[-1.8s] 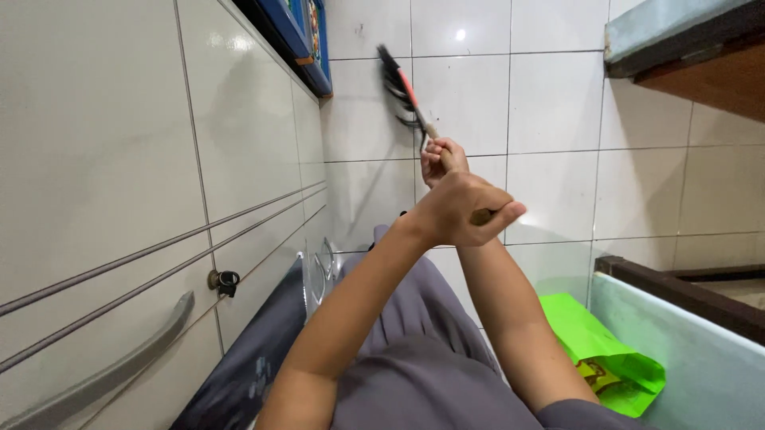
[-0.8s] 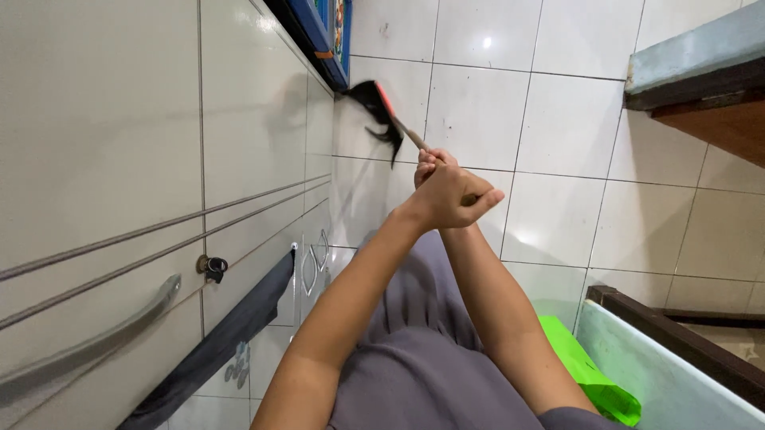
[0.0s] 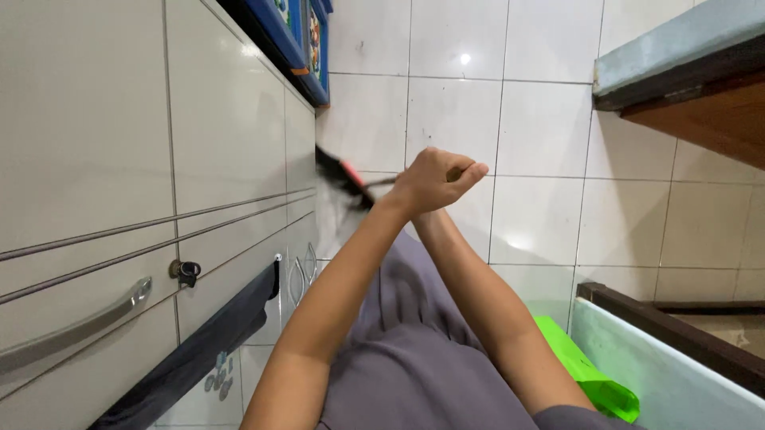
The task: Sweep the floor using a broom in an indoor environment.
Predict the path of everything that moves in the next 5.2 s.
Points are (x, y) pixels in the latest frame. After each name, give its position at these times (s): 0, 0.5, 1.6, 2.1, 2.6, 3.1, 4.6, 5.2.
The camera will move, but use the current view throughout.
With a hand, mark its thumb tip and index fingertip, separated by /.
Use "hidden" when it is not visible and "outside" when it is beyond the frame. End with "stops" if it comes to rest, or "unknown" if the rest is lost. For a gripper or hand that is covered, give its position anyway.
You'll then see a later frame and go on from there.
wooden-handled broom with pink head and black bristles: (377, 184) (394, 135) (396, 130) (443, 215) (433, 244) (434, 194) (615, 308) (717, 252)
left hand: (485, 165)/(451, 182) (489, 160)/(459, 183) (463, 182)/(433, 193) (396, 190)/(373, 204) (408, 192)/(397, 217) (423, 201)/(403, 223) (630, 291)/(604, 298) (750, 256)/(712, 267)
right hand: (420, 163)/(415, 170) (410, 157)/(411, 167) (413, 139)/(403, 140) (412, 181)/(414, 188) (399, 200)/(400, 205) (414, 180)/(409, 191) (586, 281)/(578, 273) (662, 238)/(656, 252)

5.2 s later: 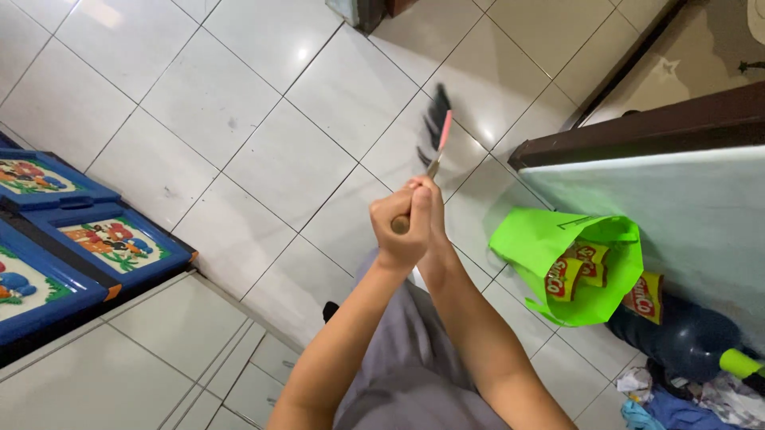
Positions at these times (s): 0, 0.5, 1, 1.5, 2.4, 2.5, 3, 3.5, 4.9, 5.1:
wooden-handled broom with pink head and black bristles: (433, 168) (473, 155) (332, 125) (375, 151) (249, 184) (234, 193) (373, 227) (230, 244) (304, 312) (352, 310)
left hand: (418, 183)/(413, 212) (429, 153)/(439, 167) (292, 151)/(310, 152) (289, 178)/(308, 205) (199, 235)/(223, 251) (189, 258)/(211, 275) (277, 269)/(291, 279) (198, 330)/(202, 353) (365, 406)/(332, 414) (419, 405)/(392, 405)
right hand: (412, 176)/(419, 193) (441, 158)/(446, 164) (312, 145)/(317, 153) (344, 161)/(347, 169) (237, 203)/(243, 213) (227, 209)/(236, 219) (337, 227)/(338, 233) (230, 253)/(239, 264) (335, 350)/(328, 347) (398, 344)/(375, 335)

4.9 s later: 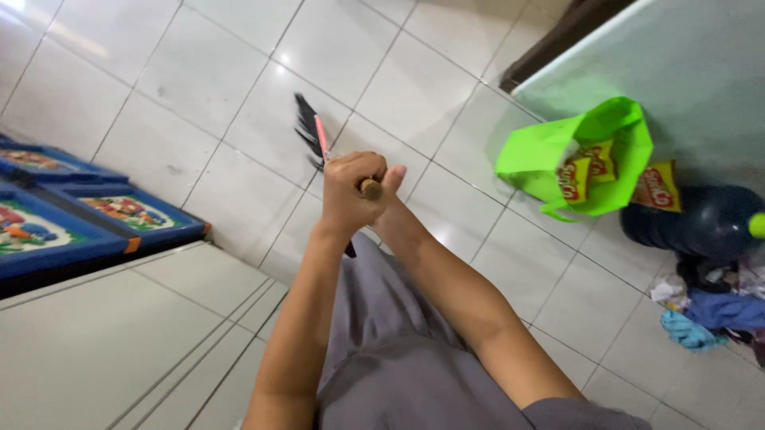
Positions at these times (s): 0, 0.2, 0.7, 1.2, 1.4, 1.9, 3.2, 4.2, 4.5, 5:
wooden-handled broom with pink head and black bristles: (325, 150) (369, 158) (451, 183) (497, 148) (505, 126) (605, 53) (514, 91) stops
green tote bag with packets inside: (577, 161) (577, 161) (577, 161) (577, 161) (577, 161) (577, 161) (577, 161) (575, 168) (570, 173) (579, 186)
left hand: (398, 160)/(367, 181) (451, 182)/(426, 193) (573, 176)/(554, 184) (663, 93)/(635, 99) (679, 66)/(657, 64) (665, 34)/(658, 26) (563, 129)/(555, 113) (537, 172)/(523, 163) (525, 165)/(513, 172) (541, 175)/(530, 179)
right hand: (361, 163)/(354, 174) (422, 169)/(398, 175) (534, 166)/(498, 175) (570, 113)/(556, 117) (589, 91)/(575, 101) (628, 48)/(614, 53) (588, 156)/(591, 153) (606, 195)/(611, 198) (608, 205)/(605, 210) (613, 224)/(613, 227)

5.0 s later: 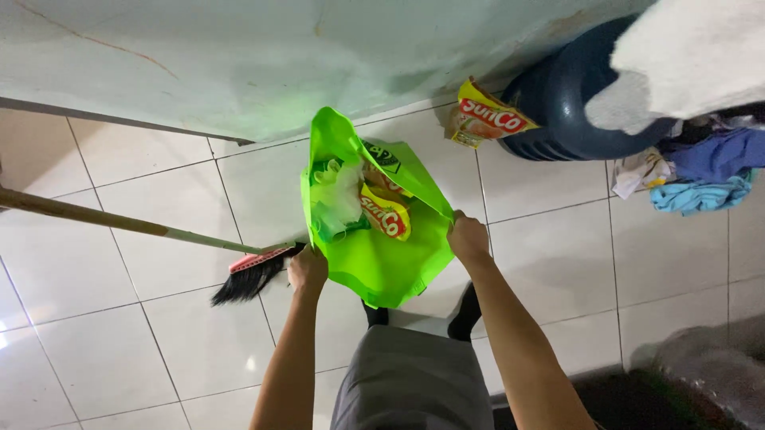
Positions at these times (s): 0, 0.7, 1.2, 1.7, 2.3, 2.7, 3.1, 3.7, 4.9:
green tote bag with packets inside: (373, 213) (480, 217) (536, 209) (538, 207) (539, 213) stops
left hand: (317, 244)/(315, 252) (424, 240)/(417, 243) (473, 215)/(467, 216) (474, 229)/(463, 226) (459, 249)/(439, 236) (425, 271)/(404, 254) (366, 296)/(346, 273) (201, 335)/(182, 302) outside
right hand: (451, 221)/(457, 220) (565, 224)/(566, 228) (625, 232)/(622, 238) (601, 238)/(613, 231) (550, 248)/(577, 226) (498, 253)/(519, 223) (439, 268)/(459, 232) (298, 315)/(313, 262) outside

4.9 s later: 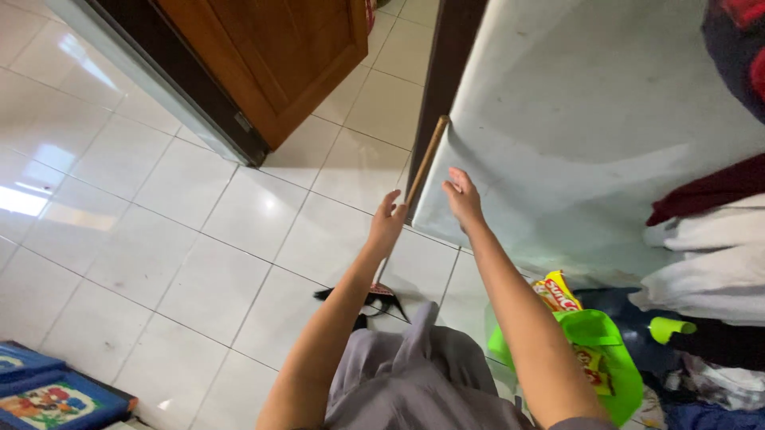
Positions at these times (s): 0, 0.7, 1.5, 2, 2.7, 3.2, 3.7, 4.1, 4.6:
wooden-handled broom with pink head and black bristles: (412, 191) (403, 212) (382, 302) (455, 337) (488, 353) (419, 313) (389, 306) (471, 348) (406, 308)
left hand: (404, 203)/(398, 190) (390, 203)/(388, 189) (416, 265)/(408, 267) (483, 404)/(436, 387) (467, 390)/(464, 390) (397, 348)/(395, 352) (390, 352)/(373, 370) (434, 359)/(431, 373) (381, 343)/(375, 355)
right hand: (444, 182)/(450, 168) (415, 178)/(415, 171) (395, 269)/(384, 271) (454, 336)/(437, 332) (465, 342)/(463, 349) (393, 313)/(398, 318) (383, 315)/(370, 329) (440, 335)/(443, 344) (384, 312)/(385, 319)

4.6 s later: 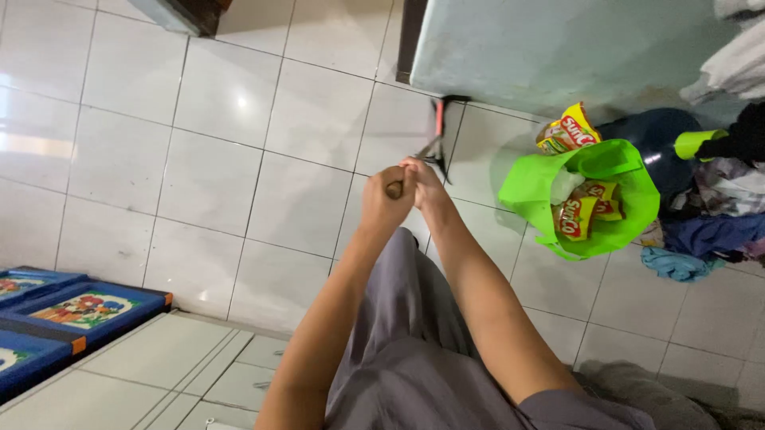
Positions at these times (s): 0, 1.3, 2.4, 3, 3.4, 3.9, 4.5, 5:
wooden-handled broom with pink head and black bristles: (426, 150) (394, 218) (396, 264) (265, 277) (342, 279) (314, 277) (129, 295) (288, 233)
left hand: (414, 167)/(408, 183) (353, 234)/(357, 244) (341, 278)/(348, 285) (285, 300)/(288, 322) (294, 313)/(293, 327) (244, 290)/(258, 306) (143, 302)/(153, 320) (205, 254)/(224, 262)
right hand: (402, 159)/(405, 165) (373, 206)/(373, 214) (372, 234)/(369, 241) (324, 242)/(307, 261) (325, 245)/(320, 259) (286, 251)/(286, 258) (194, 258)/(183, 275) (279, 216)/(284, 225)

